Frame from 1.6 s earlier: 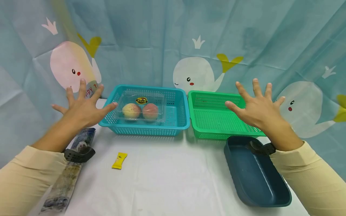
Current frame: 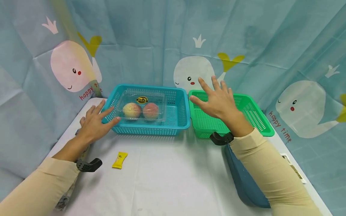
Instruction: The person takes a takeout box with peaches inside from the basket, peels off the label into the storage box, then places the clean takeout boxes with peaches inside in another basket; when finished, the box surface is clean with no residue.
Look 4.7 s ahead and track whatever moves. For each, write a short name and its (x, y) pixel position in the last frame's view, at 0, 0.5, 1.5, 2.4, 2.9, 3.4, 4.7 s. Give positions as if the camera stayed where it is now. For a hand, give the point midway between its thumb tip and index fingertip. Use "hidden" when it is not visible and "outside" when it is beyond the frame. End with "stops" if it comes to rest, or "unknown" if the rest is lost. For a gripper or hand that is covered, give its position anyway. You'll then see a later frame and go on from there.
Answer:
clear plastic takeout box with two peaches: (142, 107) (142, 107) (142, 107) (142, 107) (142, 107) (141, 107) (148, 102)
round black and yellow sticker label: (142, 100) (142, 100) (142, 100) (142, 100) (142, 100) (141, 100) (149, 94)

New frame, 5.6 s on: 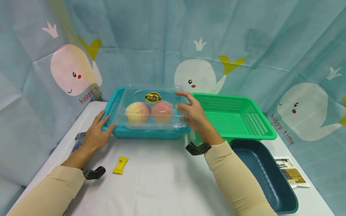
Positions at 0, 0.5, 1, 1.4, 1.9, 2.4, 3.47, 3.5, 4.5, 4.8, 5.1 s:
clear plastic takeout box with two peaches: (151, 108) (162, 118) (175, 135) (183, 153) (185, 165) (184, 168) stops
round black and yellow sticker label: (153, 97) (164, 109) (177, 125) (185, 143) (187, 155) (184, 159) stops
left hand: (106, 119) (106, 119) (106, 119) (106, 119) (106, 119) (106, 119) (102, 119) (104, 120) (143, 142) (152, 148) (157, 152)
right hand: (173, 99) (187, 112) (202, 130) (210, 147) (210, 160) (205, 164) stops

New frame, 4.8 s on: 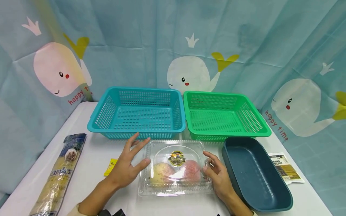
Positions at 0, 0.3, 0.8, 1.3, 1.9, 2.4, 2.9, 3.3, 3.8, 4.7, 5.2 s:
round black and yellow sticker label: (177, 158) (177, 158) (177, 158) (177, 158) (177, 158) (177, 158) (177, 158) (176, 158) (176, 158) (178, 158) (196, 143)
left hand: (144, 150) (150, 154) (153, 158) stops
right hand: (201, 161) (201, 161) (201, 161) (200, 160) (199, 148) (180, 145) (177, 149) (174, 151) (174, 154) (178, 154) (194, 138)

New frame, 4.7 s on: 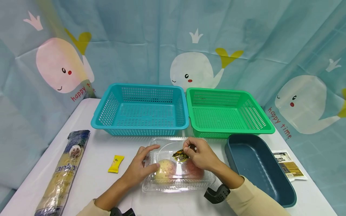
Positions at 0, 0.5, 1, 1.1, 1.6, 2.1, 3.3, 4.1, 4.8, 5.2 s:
round black and yellow sticker label: (181, 155) (199, 140) (220, 141) (225, 141) (242, 145) (246, 152) (238, 159) stops
right hand: (181, 151) (198, 135) (218, 134) (223, 135) (240, 140) (244, 148) (237, 158) (236, 156) (235, 158) (240, 151)

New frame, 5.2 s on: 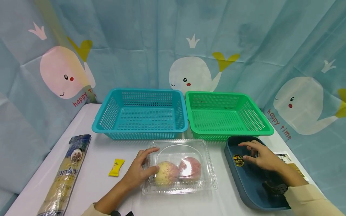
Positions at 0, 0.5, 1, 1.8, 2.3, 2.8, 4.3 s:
clear plastic takeout box with two peaches: (178, 167) (178, 167) (178, 168) (179, 168) (178, 168) (184, 156) (227, 109)
left hand: (154, 158) (154, 159) (155, 159) (155, 160) (150, 160) (150, 145) (205, 98)
right hand: (239, 153) (257, 135) (267, 124) (267, 123) (260, 127) stops

